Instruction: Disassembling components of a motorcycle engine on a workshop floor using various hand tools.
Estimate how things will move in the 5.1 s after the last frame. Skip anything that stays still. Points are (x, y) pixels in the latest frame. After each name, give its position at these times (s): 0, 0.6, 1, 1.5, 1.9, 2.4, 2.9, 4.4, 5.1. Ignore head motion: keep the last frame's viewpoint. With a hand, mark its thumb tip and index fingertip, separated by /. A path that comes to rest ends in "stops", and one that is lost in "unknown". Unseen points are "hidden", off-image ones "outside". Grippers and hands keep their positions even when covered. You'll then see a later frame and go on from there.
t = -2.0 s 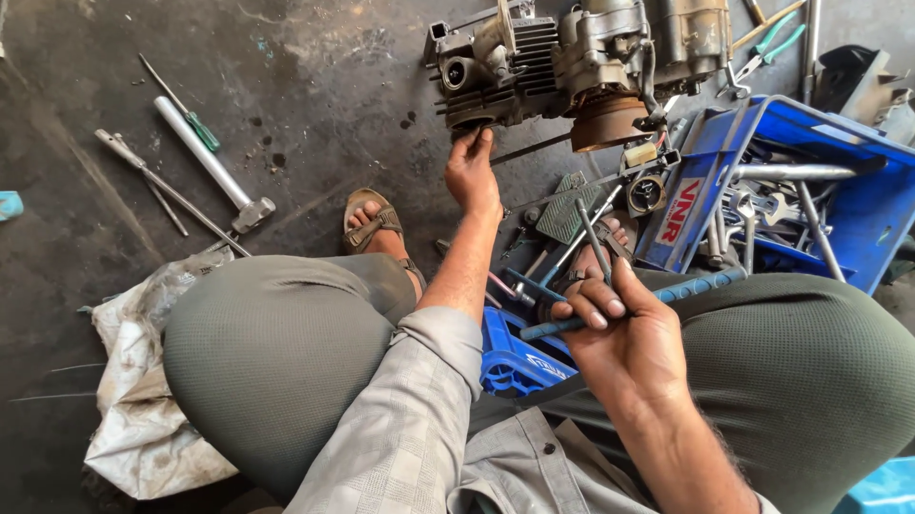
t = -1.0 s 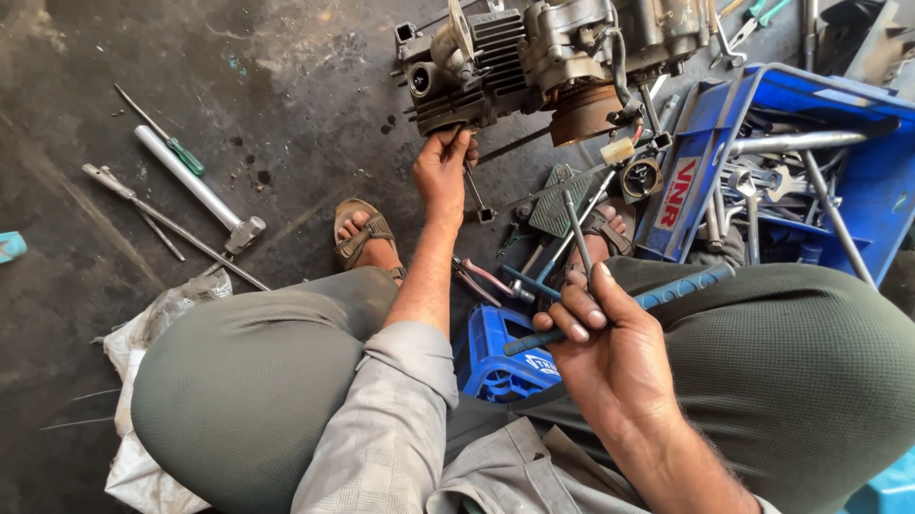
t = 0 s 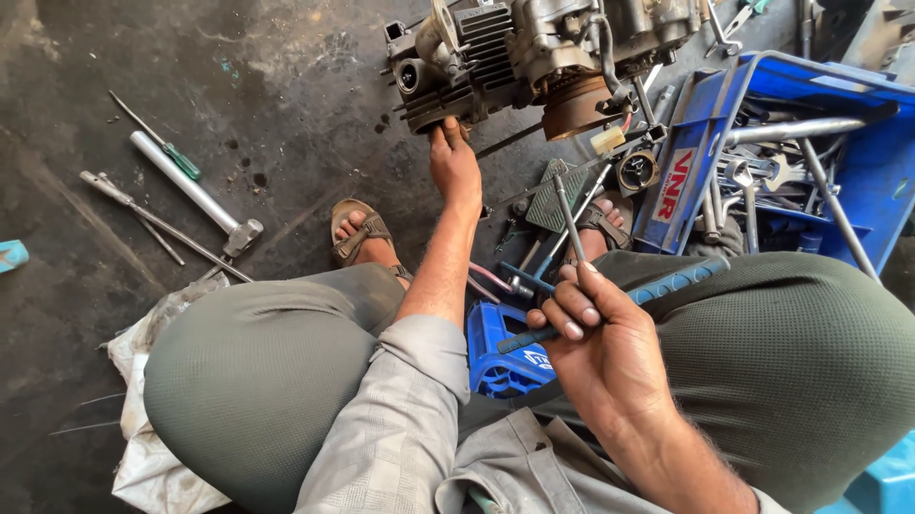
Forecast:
T-handle socket wrench with blue grip: (590, 293) (608, 292) (613, 285) (627, 279) (625, 271) (630, 264) (630, 266) (627, 266) (525, 230)
left hand: (450, 116)/(463, 126) (454, 119)/(470, 129) (502, 133)/(509, 129) (501, 114)/(508, 116) (498, 113)/(510, 122) (496, 113)/(510, 126) (496, 114)/(510, 124) (489, 130)/(493, 131) (492, 145)/(497, 144)
right hand: (586, 260)/(573, 277) (601, 259)/(588, 275) (607, 255)/(594, 265) (620, 249)/(609, 263) (621, 247)/(602, 256) (625, 242)/(607, 253) (625, 243)/(604, 253) (625, 268)/(609, 282) (525, 239)/(495, 196)

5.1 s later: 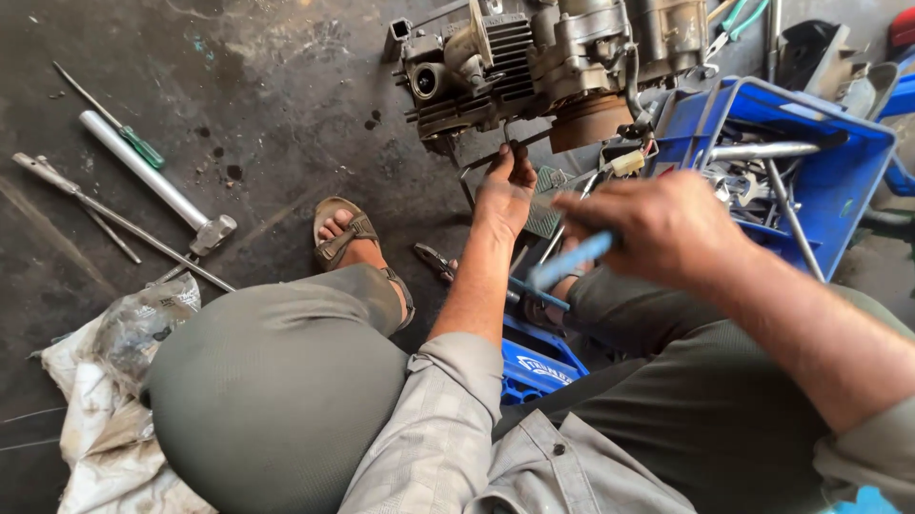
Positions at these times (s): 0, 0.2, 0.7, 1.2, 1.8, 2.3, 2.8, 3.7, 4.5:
T-handle socket wrench with blue grip: (589, 236) (591, 221) (593, 198) (584, 206) (578, 152) (570, 149) (564, 192) (605, 141) (661, 126)
left hand: (505, 149)/(510, 148) (504, 148)/(511, 148) (508, 146)/(514, 151) (510, 152)/(515, 154) (511, 151)/(518, 151) (511, 157)/(524, 158) (513, 156)/(517, 160) (510, 154)/(521, 161) (505, 137)/(525, 161)
right hand: (587, 243)/(560, 201) (588, 229)/(563, 193) (601, 227)/(570, 188) (581, 223)/(560, 192) (575, 178)/(558, 148) (582, 170)/(559, 140) (562, 190)/(540, 166) (591, 175)/(576, 144) (662, 154)/(660, 121)

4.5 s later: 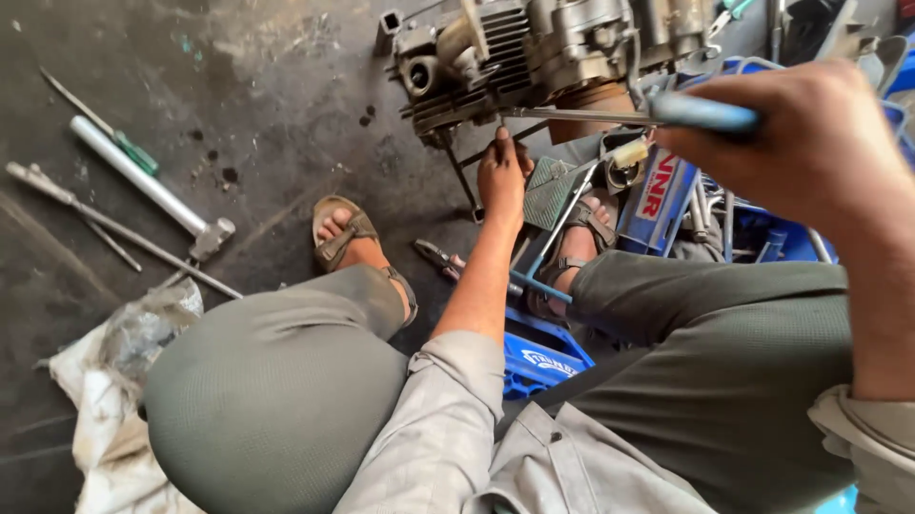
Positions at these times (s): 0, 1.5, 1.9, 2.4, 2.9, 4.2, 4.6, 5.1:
T-handle socket wrench with blue grip: (665, 117) (584, 264) (574, 266) (565, 266) (556, 270) (513, 241) (508, 234) (502, 226)
left hand: (504, 131)/(525, 155) (504, 99)/(516, 126) (501, 97)/(513, 126) (502, 96)/(511, 123) (498, 98)/(509, 125) (509, 99)/(495, 121) outside outside
right hand: (667, 145)/(664, 112) (630, 267)/(606, 281) (617, 274)/(593, 287) (605, 273)/(580, 289) (593, 276)/(564, 293) (532, 242)/(512, 253) (530, 245)/(513, 256) (525, 237)/(510, 240)

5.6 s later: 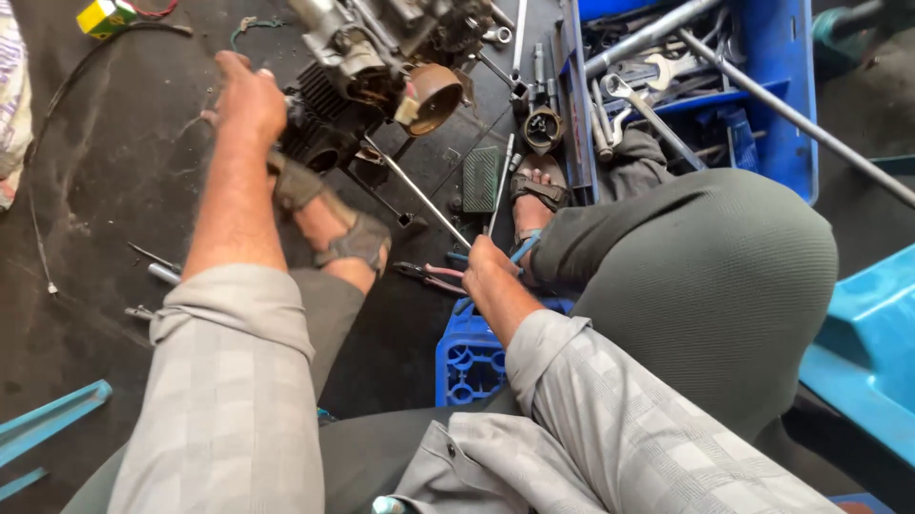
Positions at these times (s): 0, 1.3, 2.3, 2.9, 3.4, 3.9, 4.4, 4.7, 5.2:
T-handle socket wrench with blue grip: (460, 238) (471, 242) (382, 187) (254, 84) (233, 8) (257, 16) (596, 17) (523, 58) (584, 18)
left hand: (264, 70)/(239, 57) (284, 50)/(277, 60) (309, 70)/(261, 47) (412, 150)/(395, 154) (402, 131)/(404, 124) (379, 136)/(412, 128) (403, 146)/(415, 145) (345, 150)/(355, 149) (322, 158)/(328, 157)
right hand: (497, 226)/(490, 240) (504, 253)/(497, 264) (393, 178)/(391, 177) (221, 76)/(244, 92) (196, 34)/(273, 49) (273, 18)/(310, 22) outside/(565, 2) (541, 6)/(522, 33) outside

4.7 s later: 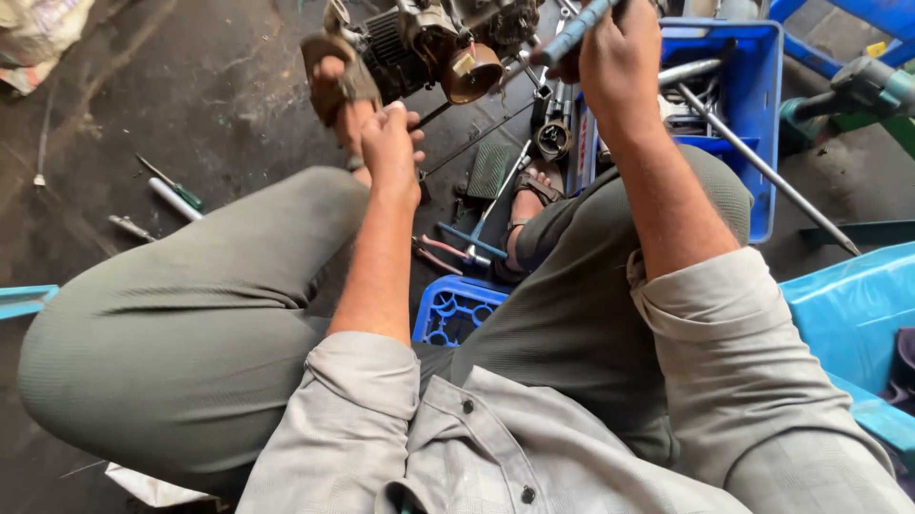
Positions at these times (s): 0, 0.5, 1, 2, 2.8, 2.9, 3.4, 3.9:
T-handle socket wrench with blue grip: (579, 31) outside outside outside outside outside outside outside
left hand: (400, 108)/(407, 111) (374, 117)/(378, 120) (408, 84)/(396, 82) (413, 91)/(402, 97) (410, 89)/(401, 99) (409, 90)/(401, 102) (411, 91)/(405, 107) (429, 128)/(424, 134)
right hand: outside/(582, 12) outside outside outside outside outside outside outside

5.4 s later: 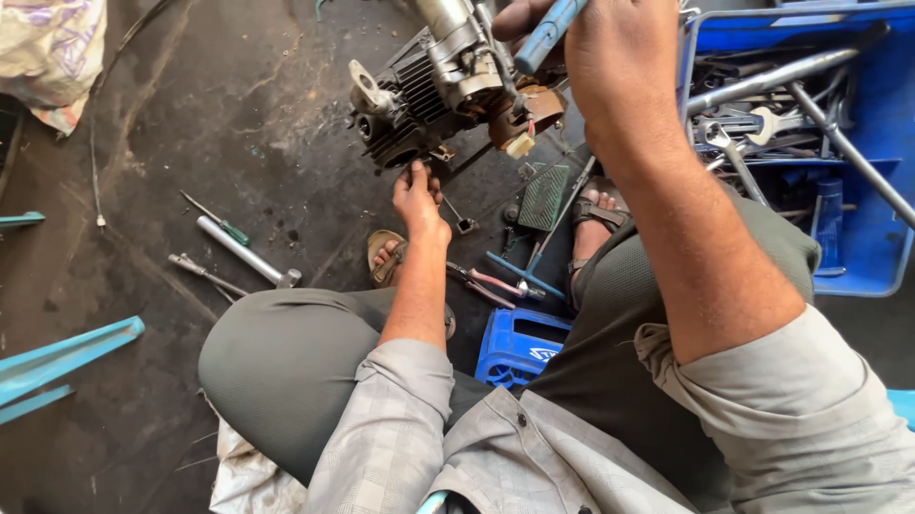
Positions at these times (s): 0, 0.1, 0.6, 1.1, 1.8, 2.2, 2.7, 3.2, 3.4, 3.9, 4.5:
T-handle socket wrench with blue grip: (558, 21) (558, 21) (578, 5) outside outside outside outside (573, 0) (572, 2) (548, 13) (627, 21)
right hand: outside outside outside outside outside outside outside outside outside outside outside/(619, 4)

